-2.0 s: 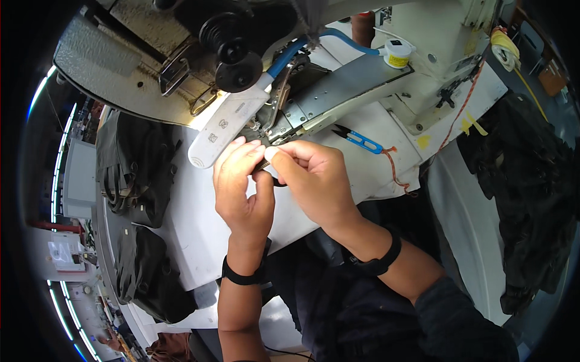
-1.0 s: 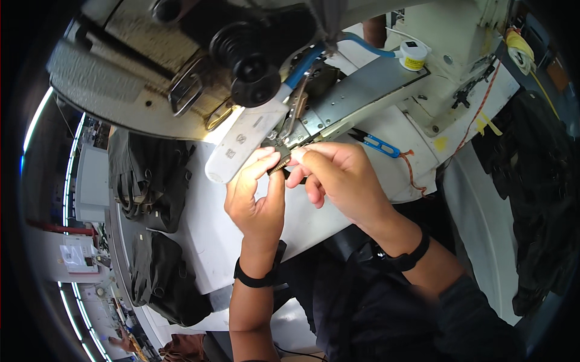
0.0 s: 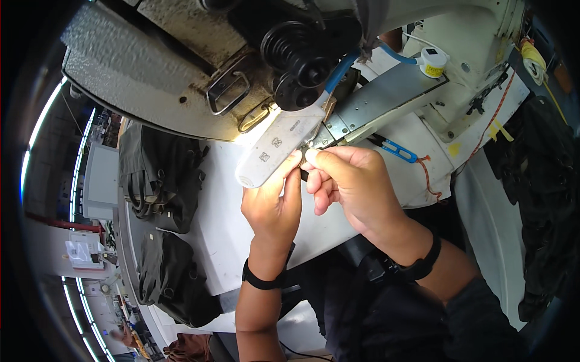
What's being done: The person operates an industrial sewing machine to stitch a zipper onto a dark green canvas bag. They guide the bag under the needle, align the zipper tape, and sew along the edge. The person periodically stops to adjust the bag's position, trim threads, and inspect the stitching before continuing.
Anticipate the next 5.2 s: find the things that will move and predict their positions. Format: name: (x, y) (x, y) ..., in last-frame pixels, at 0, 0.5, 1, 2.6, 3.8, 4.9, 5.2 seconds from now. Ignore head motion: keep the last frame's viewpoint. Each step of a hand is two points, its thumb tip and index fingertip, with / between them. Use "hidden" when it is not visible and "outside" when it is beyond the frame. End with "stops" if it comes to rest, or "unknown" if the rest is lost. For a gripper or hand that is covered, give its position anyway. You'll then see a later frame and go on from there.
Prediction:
dark green canvas bag with zipper: (304, 161) (303, 159) (306, 158) (309, 158) (232, 158) (254, 230) (266, 252)
left hand: (292, 165)/(297, 151) (291, 164)/(295, 153) (288, 162)/(291, 153) (286, 160)/(293, 154) (254, 196)/(262, 174) (195, 175)/(199, 164) (180, 162)/(188, 153)
right hand: (317, 155)/(307, 173) (316, 165)/(298, 170) (319, 130)/(321, 141) (316, 128)/(326, 147) (319, 124)/(315, 138) (324, 177)/(304, 198) (333, 171)/(300, 178)

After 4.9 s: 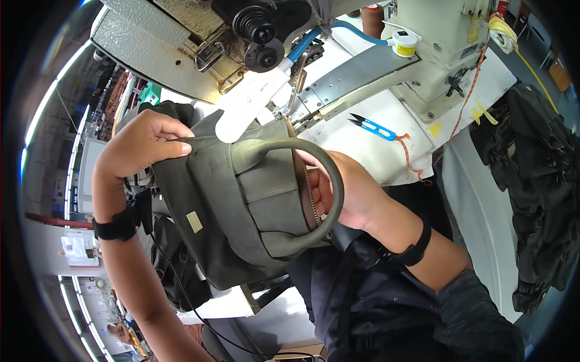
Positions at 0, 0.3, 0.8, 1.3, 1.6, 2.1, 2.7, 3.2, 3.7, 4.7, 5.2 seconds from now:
dark green canvas bag with zipper: (237, 199) (247, 217) (273, 210) (278, 209) (279, 209) (276, 213) (279, 211) (280, 211) (276, 199) (289, 198) (278, 205)
left hand: (185, 149)/(189, 141) (172, 134)/(180, 128) (266, 138)/(272, 126) (277, 139)/(278, 115) (279, 140)/(280, 132) (286, 135)/(285, 134) (273, 129)/(281, 120) (270, 120)/(282, 113) (269, 106)/(276, 97) (258, 95)/(264, 83) (324, 234)/(328, 228)
right hand: (302, 147)/(284, 167) (308, 139)/(279, 146) (299, 165)/(291, 161) (290, 141)/(288, 159) (295, 149)/(296, 161) (307, 164)/(305, 167) (307, 165)/(310, 167) (317, 170)/(328, 188) (313, 147)/(328, 169) (355, 199)/(359, 200) (342, 202)/(339, 216)

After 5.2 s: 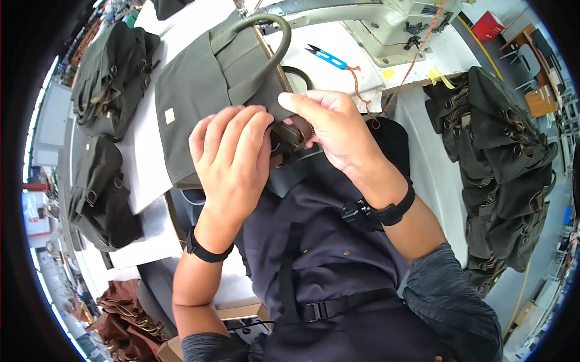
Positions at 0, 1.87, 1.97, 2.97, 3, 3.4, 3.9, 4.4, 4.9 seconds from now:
dark green canvas bag with zipper: (222, 91) (219, 73) (220, 71) (215, 58) (214, 58) (198, 56) (186, 52) (230, 57) (190, 46)
left hand: (262, 134)/(267, 116) (280, 137)/(253, 95) (283, 138)/(256, 97) (275, 100)/(261, 58) (275, 99)/(261, 56) (270, 80)/(256, 45) (246, 61)/(243, 39) (246, 62)/(242, 36) (236, 57)/(240, 44)
right hand: (285, 96)/(281, 115) (277, 120)/(290, 147) (279, 118)/(290, 147) (272, 80)/(280, 108) (272, 78)/(280, 106) (265, 61)/(275, 88) (252, 40)/(251, 60) (249, 46)/(251, 57) (254, 41)/(249, 53)

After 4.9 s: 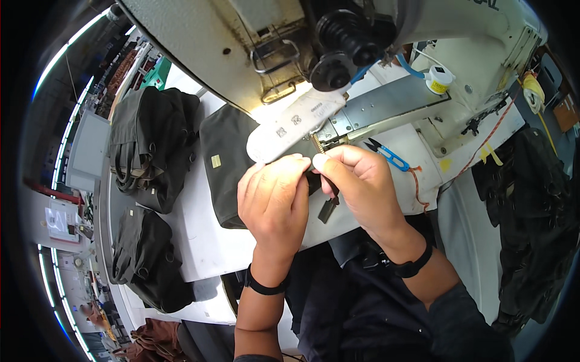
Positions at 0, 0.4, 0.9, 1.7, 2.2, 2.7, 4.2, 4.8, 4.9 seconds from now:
dark green canvas bag with zipper: (243, 158) (240, 147) (238, 142) (252, 147) (254, 172) (312, 226) (308, 233) stops
left hand: (298, 172)/(303, 162) (296, 161)/(301, 152) (296, 152)/(298, 142) (274, 190)/(263, 152) (247, 222)/(252, 189) (287, 161)/(276, 156) (305, 138)/(319, 124) (304, 142)/(315, 132) (300, 142)/(313, 131)
right hand: (319, 158)/(313, 170) (318, 146)/(311, 159) (343, 139)/(348, 138) (316, 117)/(329, 120) (325, 167)/(331, 150) (351, 136)/(344, 130) unknown

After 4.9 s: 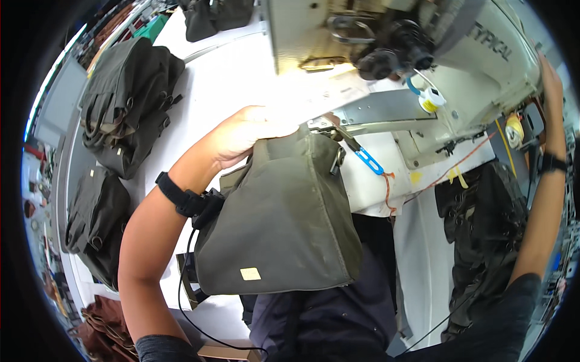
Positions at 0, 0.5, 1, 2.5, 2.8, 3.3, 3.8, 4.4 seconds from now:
dark green canvas bag with zipper: (281, 215) (284, 214) (280, 216) (281, 208) (276, 203) (277, 205) (288, 197) (285, 208)
left hand: (290, 126)/(303, 119) (290, 125)/(302, 121) (293, 127)/(305, 114) (314, 123)/(313, 125) (308, 127)/(305, 129) (316, 135)/(305, 130) (326, 134)/(307, 126) (318, 142)/(296, 132)
right hand: (539, 57)/(532, 60) (543, 84)/(531, 82) (533, 88)/(532, 85) (461, 168)/(446, 158) (362, 138)/(343, 130) (352, 134)/(338, 128) (351, 131)/(334, 126) (353, 134)/(335, 124)

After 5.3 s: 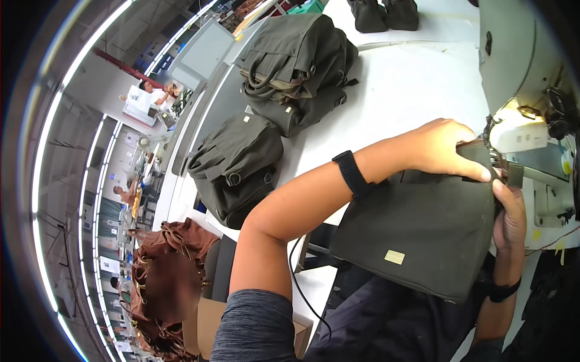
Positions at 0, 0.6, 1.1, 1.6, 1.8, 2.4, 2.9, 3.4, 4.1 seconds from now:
dark green canvas bag with zipper: (421, 226) (423, 225) (424, 233) (449, 223) (450, 222) (458, 217) (467, 219) (454, 215) (446, 214)
left hand: (484, 181)/(461, 163) (486, 182)/(466, 160) (483, 187)/(461, 162) (480, 180)/(488, 150) (481, 186)/(495, 152) (489, 173)/(512, 136) (479, 163)/(509, 123) (485, 168)/(470, 145) (490, 167)/(469, 156)
right hand: (497, 186)/(490, 169) (501, 186)/(490, 168) (502, 191)/(489, 170) (495, 186)/(483, 171) (492, 184)/(481, 174) (496, 172)/(494, 180) (505, 157)/(527, 141) (500, 147)/(514, 139) (530, 153)/(526, 141)

